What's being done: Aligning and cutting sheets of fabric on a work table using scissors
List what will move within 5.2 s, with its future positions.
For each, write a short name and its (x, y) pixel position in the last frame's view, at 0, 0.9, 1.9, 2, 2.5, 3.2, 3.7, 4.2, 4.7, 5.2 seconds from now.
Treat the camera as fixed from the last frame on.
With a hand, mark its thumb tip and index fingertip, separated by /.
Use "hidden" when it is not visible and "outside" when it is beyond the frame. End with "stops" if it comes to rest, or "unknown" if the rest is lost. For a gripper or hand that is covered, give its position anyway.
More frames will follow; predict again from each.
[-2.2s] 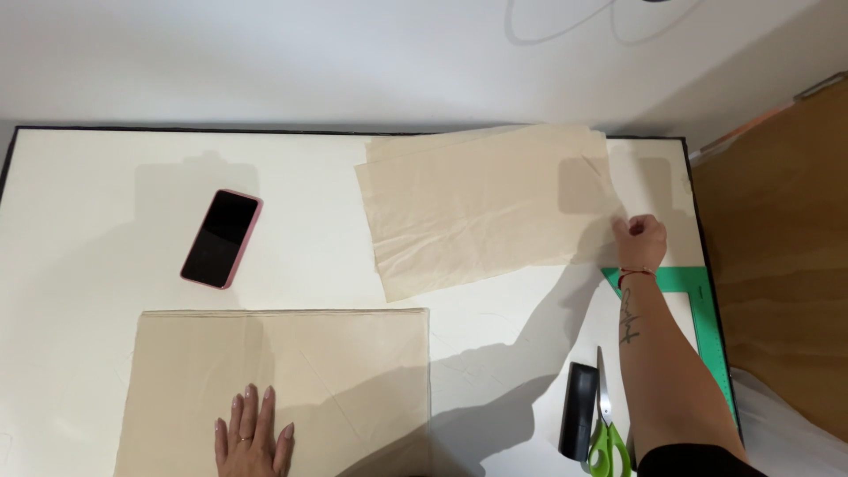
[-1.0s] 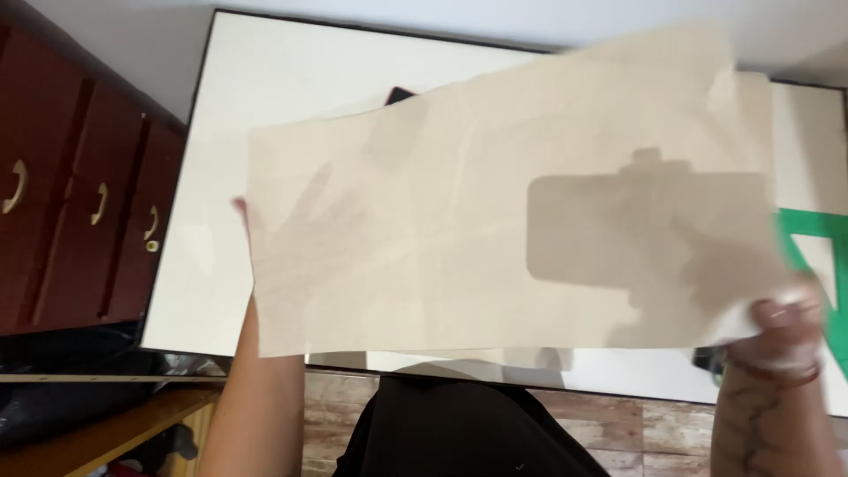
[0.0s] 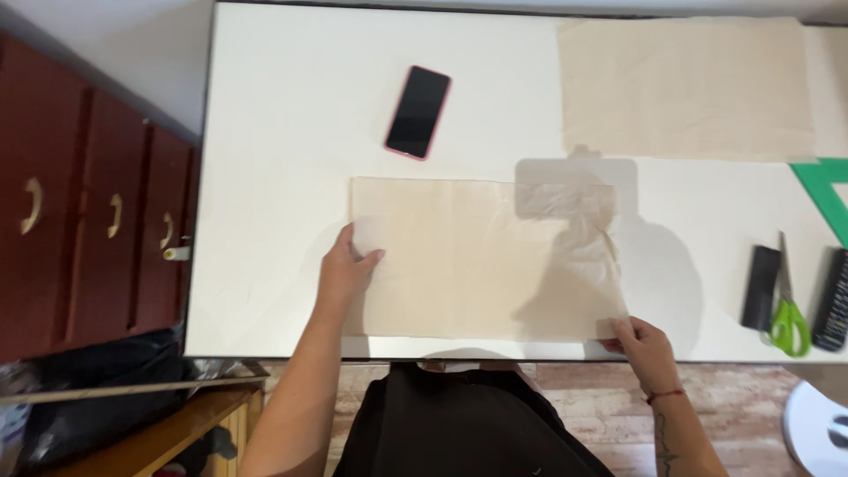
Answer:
beige fabric sheet: (684, 89) (684, 89) (684, 89) (684, 89) (684, 89) (773, 55) hidden (607, 167) (483, 255) (482, 260)
left hand: (379, 253)/(358, 225) (358, 234)/(344, 204) (401, 217)/(378, 183) (409, 215)/(382, 183) (601, 262)/(602, 216) (605, 262)/(613, 224) (611, 179)/(608, 135) (356, 153)/(365, 146) (348, 316)/(360, 304) (359, 307)/(347, 284)
right hand: (614, 323)/(605, 332) (600, 322)/(620, 322) (589, 238)/(615, 209) (615, 232)/(643, 203) (794, 148)/(809, 140) (817, 103)/(814, 124) outside outside (650, 299)/(642, 307) (609, 316)/(616, 309)

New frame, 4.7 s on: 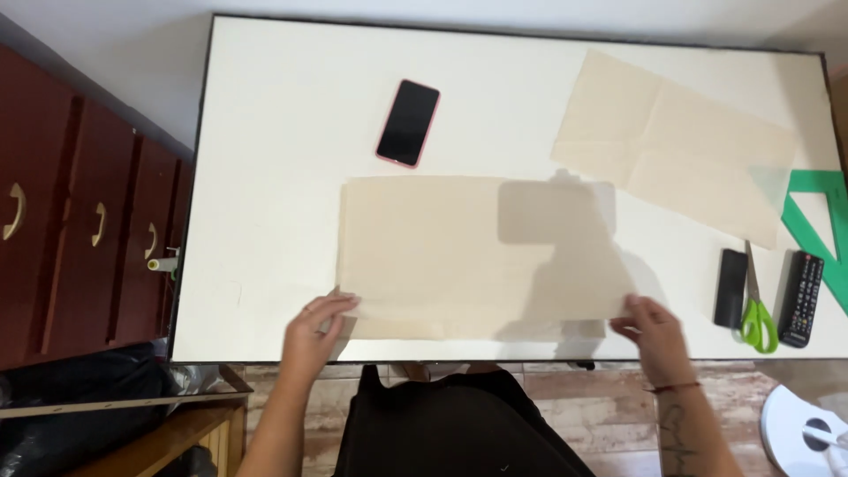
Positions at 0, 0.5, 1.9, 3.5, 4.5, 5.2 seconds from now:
beige fabric sheet: (676, 146) (676, 146) (676, 146) hidden (518, 189) (467, 262)
left hand: (347, 316)/(358, 305) (356, 308)/(344, 287) (382, 301)/(372, 264) (500, 262)/(490, 230) (363, 277)/(363, 267) (348, 303)/(344, 312)
right hand: (636, 298)/(628, 306) (598, 316)/(603, 310) (620, 318)/(631, 296) unknown

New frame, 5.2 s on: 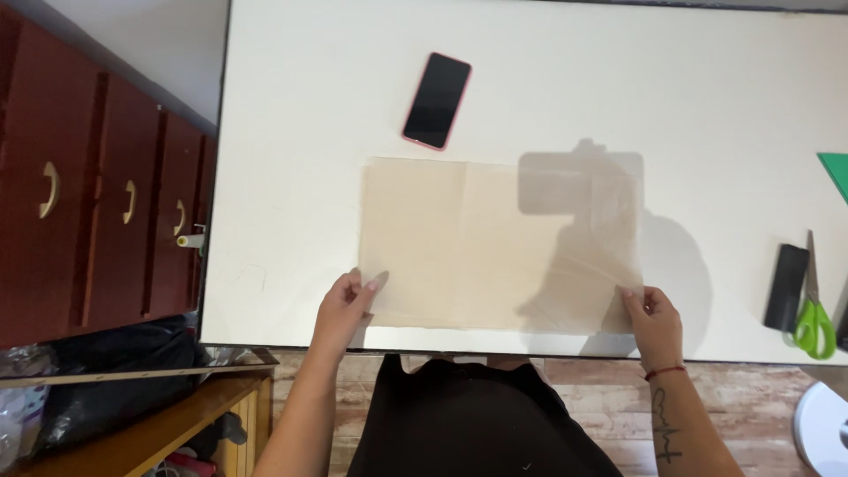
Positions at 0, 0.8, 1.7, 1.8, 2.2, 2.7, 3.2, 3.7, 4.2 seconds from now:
left hand: (375, 285)/(370, 293) (376, 306)/(356, 297) (392, 294)/(368, 271) (433, 284)/(416, 251) (448, 278)/(437, 236) (448, 279)/(436, 236) (449, 279)/(439, 236) (480, 224)/(466, 183) (459, 219)/(444, 179)
right hand: (625, 291)/(629, 291) (627, 304)/(647, 295) (621, 320)/(634, 293) (556, 320)/(563, 285) (592, 340)/(606, 297) (573, 350)/(587, 310) (545, 317)/(560, 272) (545, 225)/(553, 187) (702, 215)/(730, 186)

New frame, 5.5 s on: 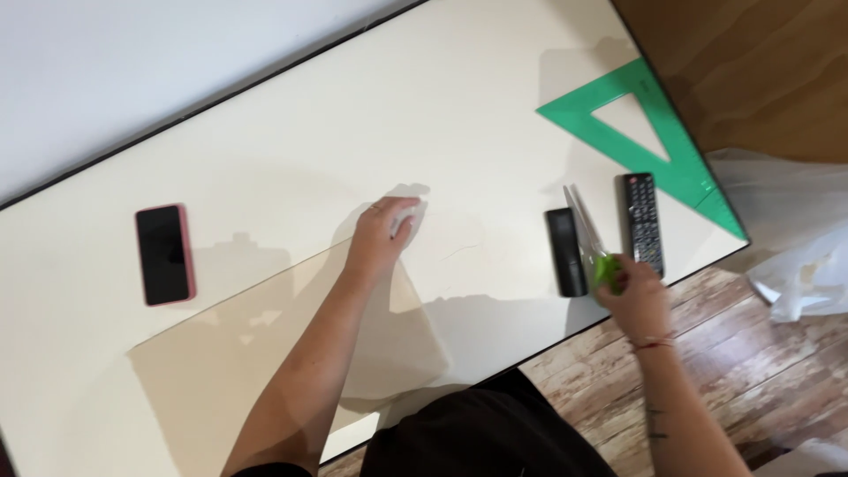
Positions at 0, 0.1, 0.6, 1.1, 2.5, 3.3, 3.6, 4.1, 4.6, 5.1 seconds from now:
green-handled scissors: (598, 252) (605, 261) (503, 392) (497, 409) (471, 339) (463, 342) (448, 342) (407, 296) (554, 330) (540, 358)
left hand: (412, 221)/(419, 204) (426, 255)/(424, 240) (437, 311)/(425, 288) (431, 334)/(413, 321) (415, 218)/(422, 215) (403, 249)/(386, 247) (413, 225)/(415, 236) (430, 213)/(444, 219) (441, 305)/(457, 226) (462, 198)/(472, 175)
right hand: (601, 289)/(614, 258) (601, 304)/(616, 271) (511, 430)/(506, 395) (505, 447)/(497, 414) (467, 373)/(469, 346) (460, 379)/(462, 348) (448, 374)/(447, 345) (402, 323)/(414, 309) (542, 362)/(542, 334) (529, 393)/(535, 363)

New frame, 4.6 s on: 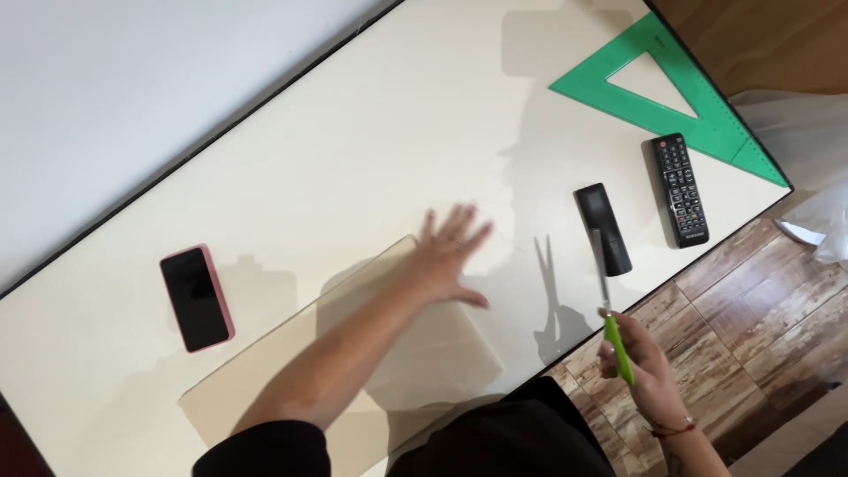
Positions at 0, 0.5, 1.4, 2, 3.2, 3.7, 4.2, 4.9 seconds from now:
green-handled scissors: (607, 313) (594, 342) (525, 375) (539, 388) (539, 372) (546, 350) (490, 347) (612, 359)
left hand: (486, 304)/(489, 221) (491, 191)/(500, 167) (482, 288)/(478, 285) (491, 269)/(504, 209) (481, 252)/(470, 250) (468, 254)/(466, 248) (493, 259)/(493, 251) (506, 356)/(506, 336)
right hand: (601, 348)/(595, 319) (590, 380)/(590, 348) (531, 413)/(530, 374) (544, 421)/(544, 384) (543, 409)/(542, 370) (555, 382)/(543, 352) (495, 377)/(490, 352) (607, 393)/(604, 368)

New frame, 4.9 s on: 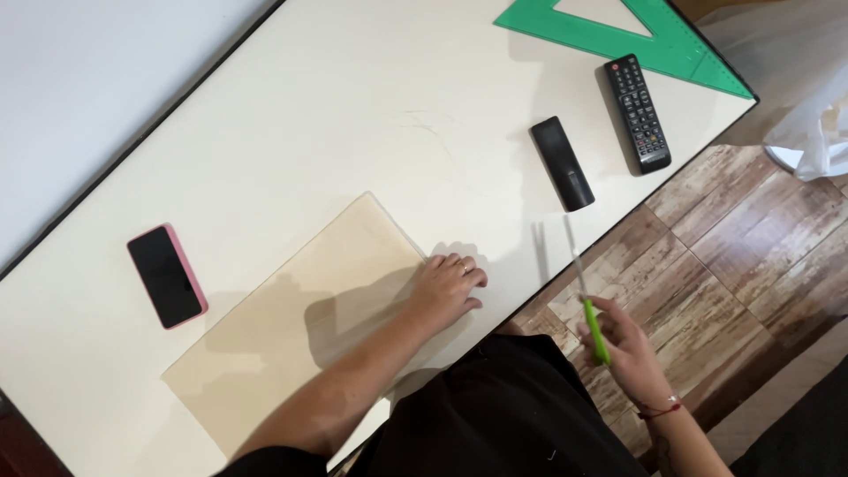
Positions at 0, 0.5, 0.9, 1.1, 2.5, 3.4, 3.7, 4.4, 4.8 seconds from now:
green-handled scissors: (584, 295) (560, 321) (518, 335) (517, 328) (608, 216) (360, 317) (308, 398) (345, 328) (357, 317)
left hand: (482, 306)/(480, 286) (476, 272)/(476, 275) (483, 232)/(489, 225) (484, 196)/(491, 188) (391, 266)/(347, 246) (252, 389)/(214, 380) (233, 373)/(208, 368) (248, 396)/(214, 370) (250, 415)/(218, 388)
right hand: (580, 329)/(578, 306) (566, 354)/(559, 327) (527, 370)/(520, 338) (524, 364)/(517, 328) (621, 250)/(607, 216) (383, 346)/(362, 314) (322, 429)/(314, 393) (376, 340)/(339, 320) (385, 335)/(353, 309)

